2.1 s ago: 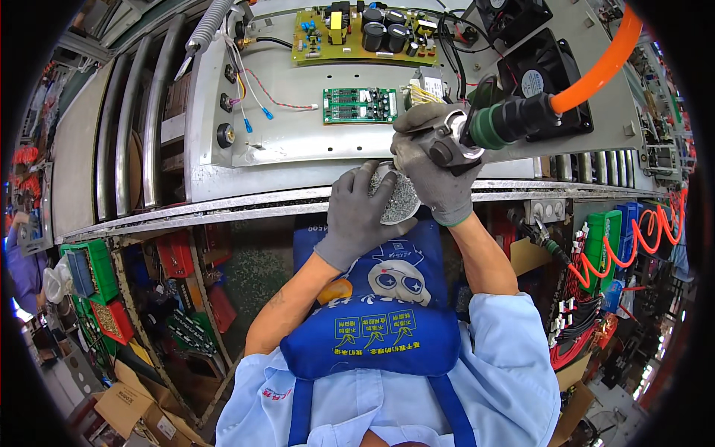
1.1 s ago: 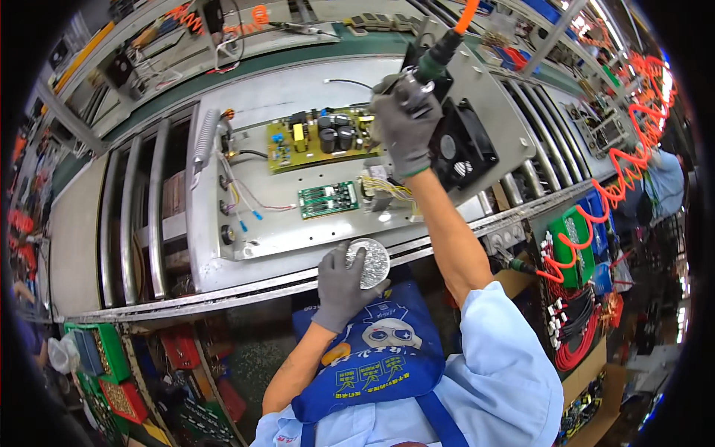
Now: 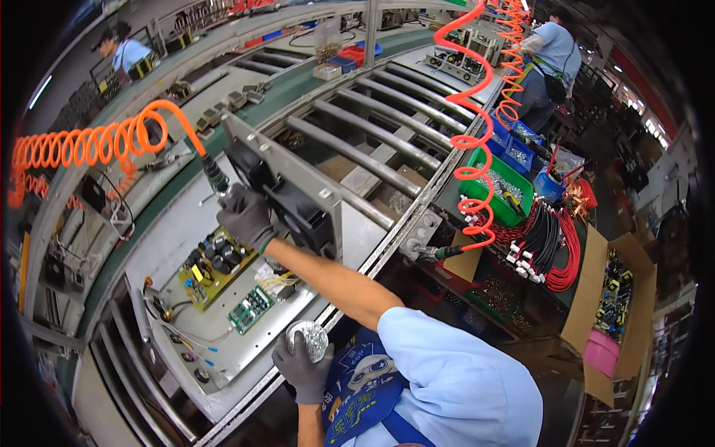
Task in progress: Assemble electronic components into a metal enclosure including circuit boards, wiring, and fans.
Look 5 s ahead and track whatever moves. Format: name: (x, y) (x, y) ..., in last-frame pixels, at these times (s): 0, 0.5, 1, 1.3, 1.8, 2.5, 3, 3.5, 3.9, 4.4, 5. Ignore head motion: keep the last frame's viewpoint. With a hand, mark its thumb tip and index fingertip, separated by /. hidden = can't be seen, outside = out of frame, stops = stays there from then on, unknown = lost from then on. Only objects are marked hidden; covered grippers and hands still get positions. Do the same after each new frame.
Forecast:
pneumatic screwdriver: (225, 191) (210, 273) (242, 292) (255, 293) (254, 293) (262, 303) (277, 290) (310, 256) (298, 280) (285, 286) (149, 261)
round dish of screws: (307, 341) (298, 347) (300, 350) (300, 352) (300, 348) (295, 351) (292, 353) (306, 340) (309, 337) (315, 336) (316, 333)
left hand: (327, 348)/(297, 337) (322, 351)/(287, 339) (310, 354)/(286, 338) (309, 353)/(283, 337) (310, 351)/(280, 340) (307, 350)/(279, 338) (294, 350)/(268, 334) (329, 345)/(297, 331) (332, 341)/(300, 330) (338, 339)/(305, 329) (341, 338)/(310, 326)
right hand: (219, 213)/(226, 208) (209, 284)/(202, 263) (251, 318)/(228, 293) (266, 322)/(256, 307) (271, 322)/(256, 310) (279, 333)/(277, 321) (288, 319)/(284, 298) (289, 301)/(281, 290) (275, 313)/(269, 303) (269, 319)/(261, 309) (150, 288)/(146, 281)

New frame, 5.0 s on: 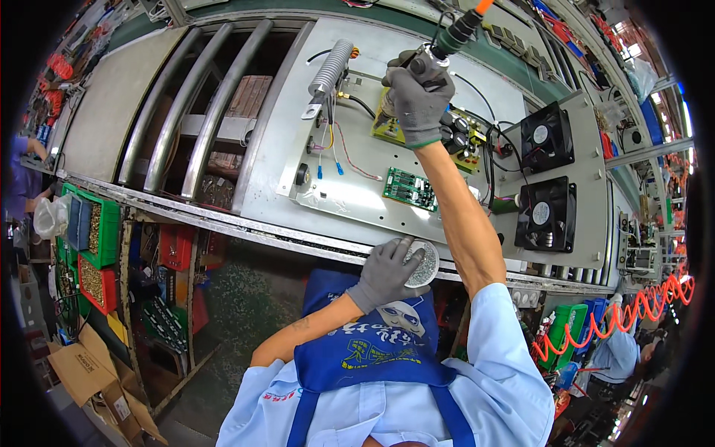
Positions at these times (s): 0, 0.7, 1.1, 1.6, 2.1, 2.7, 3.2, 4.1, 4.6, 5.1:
pneumatic screwdriver: (430, 58) (460, 83) (508, 232) (492, 240) (510, 250) (489, 249) (524, 111) (429, 25) (420, 24) (450, 31)
right hand: (394, 69)/(398, 59) (409, 90)/(415, 82) (450, 222)/(460, 210) (448, 230)/(458, 215) (459, 235)/(472, 222) (442, 234)/(454, 220) (464, 95)/(474, 88) (404, 30)/(406, 29) (395, 28)/(401, 28) (413, 36)/(421, 37)

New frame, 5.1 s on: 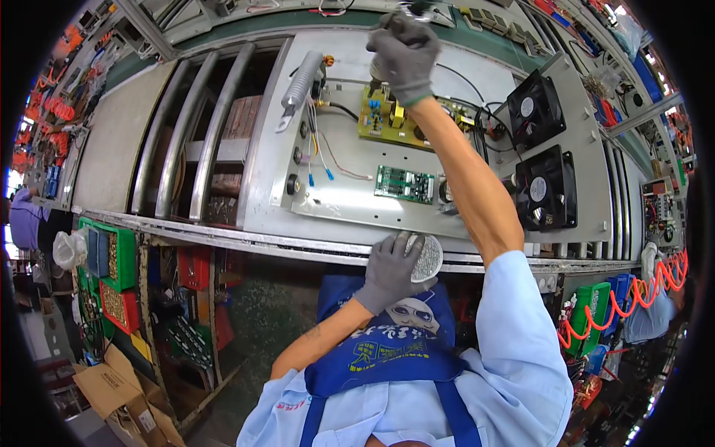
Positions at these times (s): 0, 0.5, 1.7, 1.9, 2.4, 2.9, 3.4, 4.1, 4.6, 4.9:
pneumatic screwdriver: (407, 20) (499, 218) (529, 64) (522, 53) (509, 56) (510, 56) (565, 177) (484, 241) (526, 180) (521, 51)
right hand: (372, 34)/(380, 33) (442, 213)/(450, 201) (496, 60)/(502, 63) (496, 52)/(503, 55) (485, 58)/(492, 59) (486, 55)/(492, 56) (497, 147)/(512, 132) (435, 226)/(443, 211) (460, 164)/(471, 156) (492, 47)/(499, 50)

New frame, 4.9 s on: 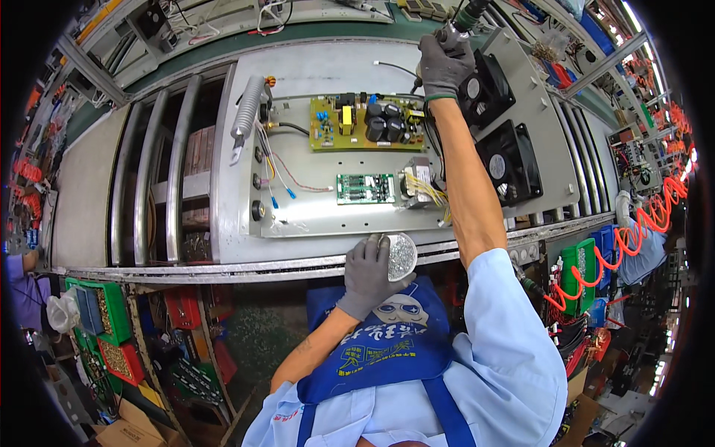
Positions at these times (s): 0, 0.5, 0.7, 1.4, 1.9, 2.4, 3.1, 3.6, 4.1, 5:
pneumatic screwdriver: (455, 34) (446, 43) (451, 45) outside outside outside hidden hidden hidden hidden
round dish of screws: (395, 257) (394, 263) (392, 263) (396, 270) (400, 283) (402, 256) (126, 321) (114, 373) (86, 348) (110, 358)
yellow and white transformer wire bundle: (425, 188) (425, 188) (425, 188) (425, 188) (425, 188) (425, 188) (425, 188) (425, 188) (425, 188) (442, 195)
left hand: (409, 276)/(387, 238) (408, 279)/(385, 243) (407, 279)/(385, 243) (410, 285)/(390, 250) (408, 290)/(390, 258) (412, 278)/(394, 238) (134, 319)/(113, 328) (101, 343)/(101, 352) (91, 342)/(81, 346) (243, 224)/(226, 212)
right hand: (427, 35)/(434, 38) (424, 45)/(431, 48) (427, 45)/(432, 47) outside outside (298, 6)/(302, 7) (355, 163)/(350, 149) (352, 221)/(352, 200) (443, 225)/(445, 213) (458, 228)/(465, 211)

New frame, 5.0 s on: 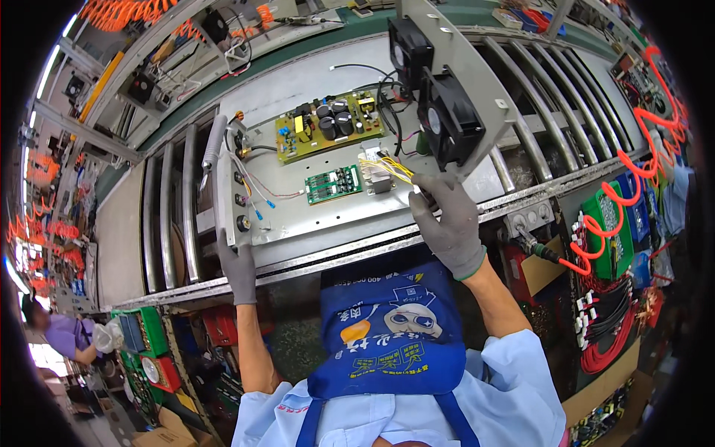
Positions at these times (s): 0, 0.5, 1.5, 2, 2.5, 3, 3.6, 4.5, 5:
yellow and white transformer wire bundle: (397, 170) (354, 172) (370, 184) (367, 174) (382, 174) (389, 167) (384, 177) (335, 142) (359, 159)
left hand: (240, 237)/(227, 230) (333, 217)/(347, 218) (384, 217)/(378, 200) (388, 218)/(382, 201) (392, 218)/(384, 196) (395, 223)/(385, 201) (393, 225)/(380, 205) (332, 161)/(330, 161) (389, 213)/(382, 197)
right hand: (415, 198)/(417, 179) (334, 232)/(320, 204) (376, 176)/(377, 164) (376, 174)/(380, 163) (378, 171)/(378, 158) (378, 171)/(379, 163) (366, 174)/(369, 159) (556, 283)/(555, 283) (599, 268)/(601, 266)

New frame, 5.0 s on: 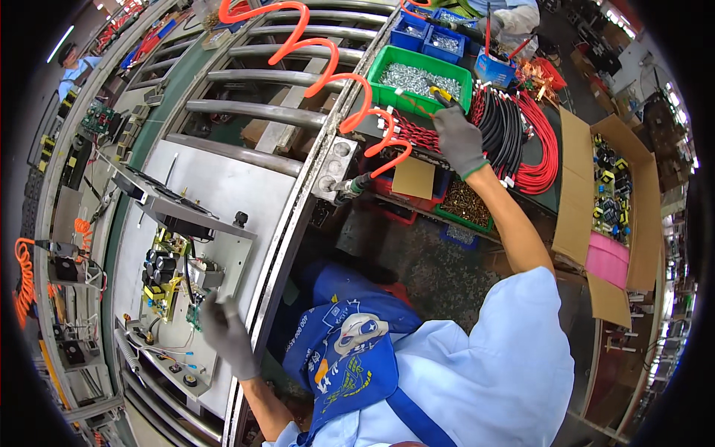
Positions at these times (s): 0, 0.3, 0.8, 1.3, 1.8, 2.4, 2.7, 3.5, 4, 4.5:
twisted red and black wire with white connectors: (418, 107) (415, 156) (372, 280) (340, 296) (297, 294) (221, 335) (236, 302) (227, 285) (228, 278) (229, 274)
black sleeved cable with white connectors: hidden hidden (500, 126) (504, 114) (380, 181) (178, 309) (141, 205) (155, 209) (165, 214) (156, 234)
left hand: (228, 298)/(217, 292) (365, 259)/(355, 233) (316, 269)/(345, 273) (317, 270)/(341, 275) (293, 281)/(319, 279) (186, 316)/(203, 311) (178, 296)/(184, 280) (177, 283)/(177, 270) (178, 280)/(180, 263) (178, 279)/(181, 262)
right hand: (438, 121)/(438, 118) (439, 184)/(435, 172) (488, 160)/(486, 149) (526, 101)/(528, 94) (489, 26)/(480, 14) (182, 305)/(177, 294) (161, 269)/(164, 264) (172, 262)/(174, 256) (177, 256)/(178, 251) (178, 256)/(179, 251)

